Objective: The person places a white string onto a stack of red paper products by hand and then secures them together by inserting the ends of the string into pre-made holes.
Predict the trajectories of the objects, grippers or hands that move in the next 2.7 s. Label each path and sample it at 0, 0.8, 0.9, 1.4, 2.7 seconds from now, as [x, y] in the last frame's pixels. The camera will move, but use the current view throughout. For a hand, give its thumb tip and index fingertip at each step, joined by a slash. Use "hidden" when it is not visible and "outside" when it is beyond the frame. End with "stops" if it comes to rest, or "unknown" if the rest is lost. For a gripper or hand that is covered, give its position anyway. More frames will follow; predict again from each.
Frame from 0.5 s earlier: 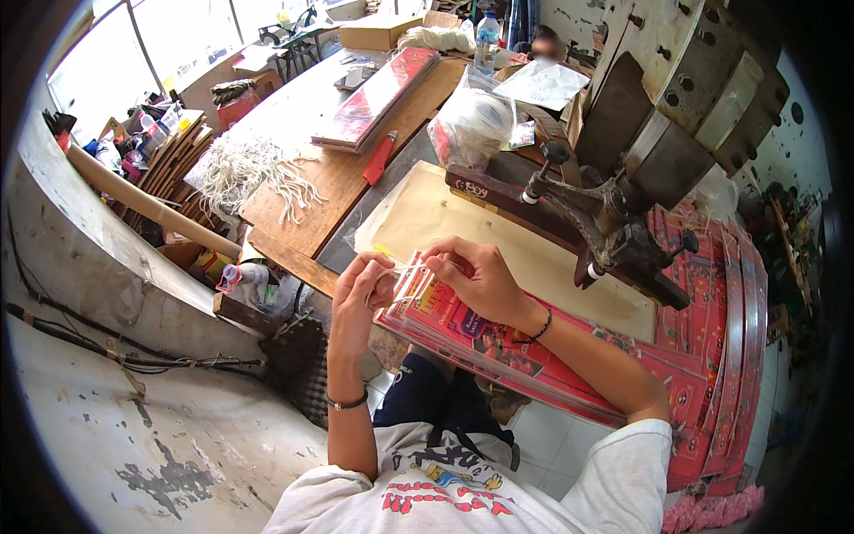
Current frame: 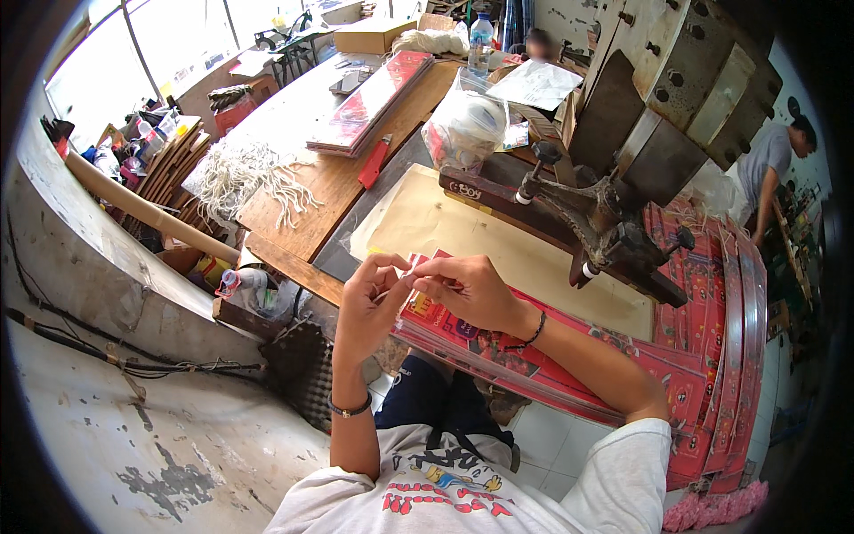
left hand: [407, 277]/[406, 268] [399, 272]/[399, 259] [385, 272]/[390, 255] [385, 269]/[391, 246] [408, 282]/[395, 253]
right hand: [419, 290]/[412, 276] [419, 284]/[415, 272] [423, 274]/[420, 263] [430, 262]/[428, 253] [421, 281]/[412, 272]

